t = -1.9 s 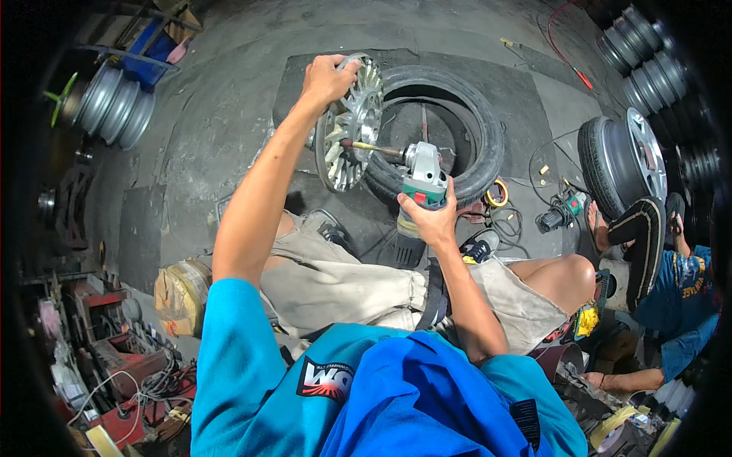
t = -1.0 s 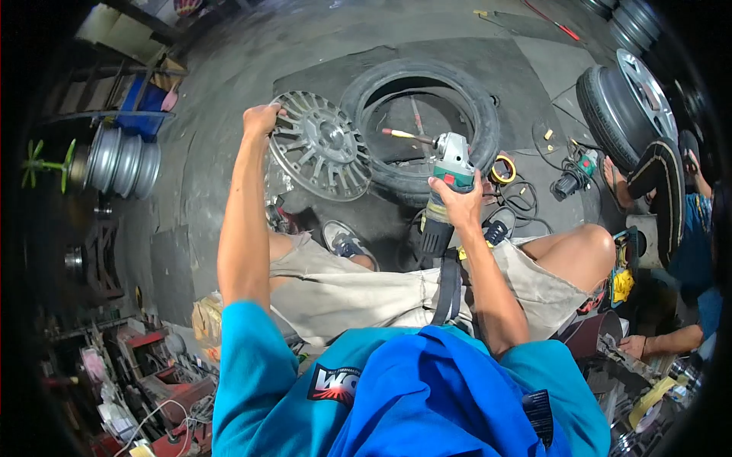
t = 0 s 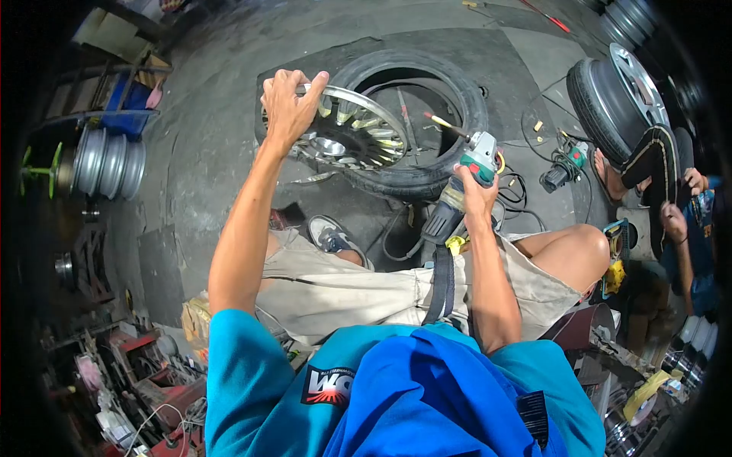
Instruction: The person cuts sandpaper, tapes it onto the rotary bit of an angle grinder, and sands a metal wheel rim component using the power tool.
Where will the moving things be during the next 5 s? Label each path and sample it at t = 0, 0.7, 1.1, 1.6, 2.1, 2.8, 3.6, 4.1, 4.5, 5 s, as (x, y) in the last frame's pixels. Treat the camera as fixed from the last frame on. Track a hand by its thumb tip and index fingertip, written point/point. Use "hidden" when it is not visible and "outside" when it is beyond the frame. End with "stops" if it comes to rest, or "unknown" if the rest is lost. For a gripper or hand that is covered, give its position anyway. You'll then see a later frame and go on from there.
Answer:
spoked metal wheel center disc: (341, 129) (344, 145) (311, 146) (311, 135) (313, 134) stops
angle grinder with sanding bit: (464, 183) (456, 185) (443, 186) (415, 191) (400, 179) (396, 187) (392, 181) stops
left hand: (327, 79)/(309, 87) (325, 91)/(322, 76) (287, 98)/(285, 95) (279, 100)/(288, 85) (282, 108)/(295, 93) (289, 107)/(301, 92) (292, 111)/(304, 93) (292, 109)/(304, 91) stops
right hand: (460, 166)/(477, 162) (450, 170)/(467, 165) (434, 174)/(452, 167) (399, 188)/(425, 172) (383, 181)/(409, 161) (378, 185)/(404, 167) (379, 173)/(393, 161) stops

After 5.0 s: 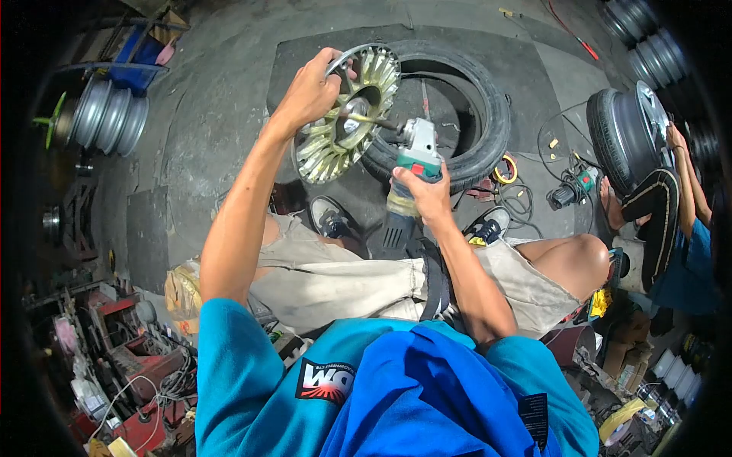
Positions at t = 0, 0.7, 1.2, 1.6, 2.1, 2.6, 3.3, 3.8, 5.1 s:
angle grinder with sanding bit: (413, 175) (415, 172) (412, 175) (408, 179) (412, 175) (418, 169) (419, 169) (422, 167) (441, 178)
left hand: (331, 78)/(345, 63) (329, 81)/(344, 65) (328, 83)/(342, 68) (317, 96)/(331, 77) (317, 93)/(330, 77) (327, 85)/(342, 68) (336, 70)/(348, 57) (343, 70)/(355, 57) (336, 105)/(346, 53)
right hand: (401, 169)/(415, 157) (398, 168)/(415, 156) (396, 171)/(417, 157) (403, 162)/(403, 160) (403, 161)/(406, 158) (405, 162)/(419, 151) (401, 163)/(424, 149) (410, 157)/(424, 146) (428, 169)/(440, 160)

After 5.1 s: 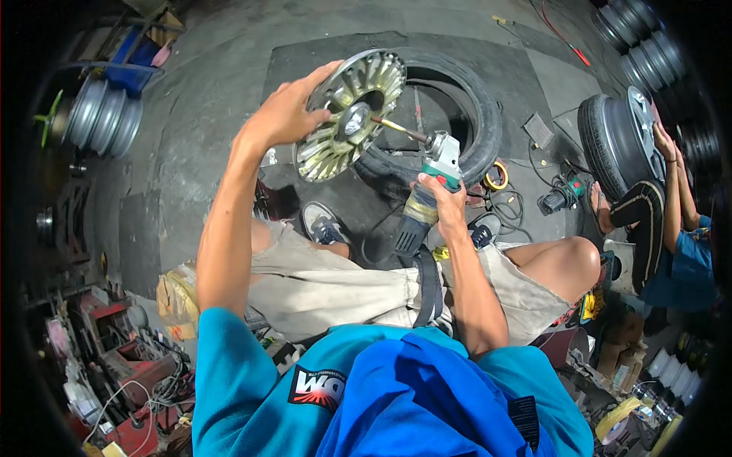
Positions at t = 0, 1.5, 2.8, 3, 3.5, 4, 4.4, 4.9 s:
angle grinder with sanding bit: (432, 185) (421, 175) (425, 178) (422, 184) (423, 177) (420, 184) (428, 177) (432, 186)
left hand: (330, 112)/(342, 60) (357, 70)/(352, 55) (363, 77)/(356, 59) (361, 75)/(353, 58) (360, 92)/(348, 73) (349, 90)/(340, 68) (339, 136)/(339, 72) (345, 83)/(345, 53)
right hand: (420, 176)/(432, 167) (408, 166)/(428, 153) (411, 169)/(426, 157) (407, 176)/(425, 160) (411, 165)/(425, 155) (405, 176)/(426, 159) (417, 163)/(434, 157) (421, 175)/(431, 165)

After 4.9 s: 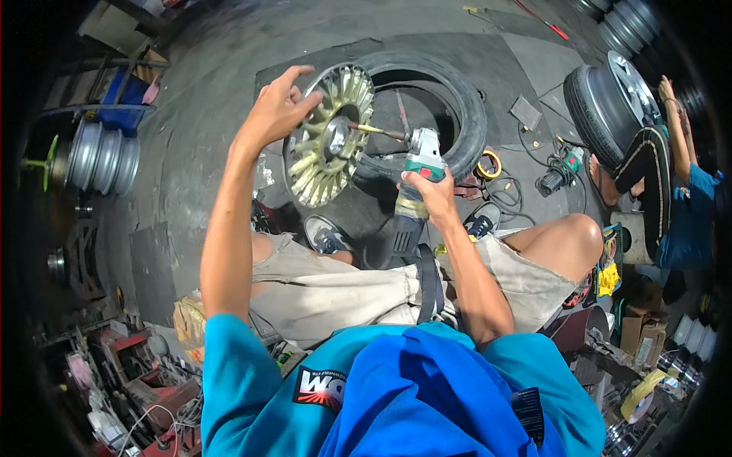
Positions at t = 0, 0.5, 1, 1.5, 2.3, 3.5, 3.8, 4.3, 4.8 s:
spoked metal wheel center disc: (329, 135) (332, 126) (332, 128) (332, 129) (334, 128) (337, 127) (336, 124) (347, 113) (327, 132)
angle grinder with sanding bit: (419, 183) (402, 174) (403, 177) (403, 178) (407, 174) (408, 179) (410, 188) (423, 185) (404, 171)
left hand: (314, 98)/(311, 70) (323, 78)/(319, 66) (329, 77)/(326, 66) (327, 78)/(323, 67) (332, 78)/(328, 66) (335, 83)/(329, 68) (318, 104)/(310, 71) (321, 123)/(317, 84) (308, 87)/(309, 69)
right hand: (406, 173)/(415, 163) (384, 170)/(407, 153) (385, 174)/(411, 153) (384, 174)/(409, 154) (388, 171)/(414, 153) (393, 171)/(410, 157) (392, 184)/(417, 165) (408, 178)/(429, 163) (389, 163)/(408, 152)

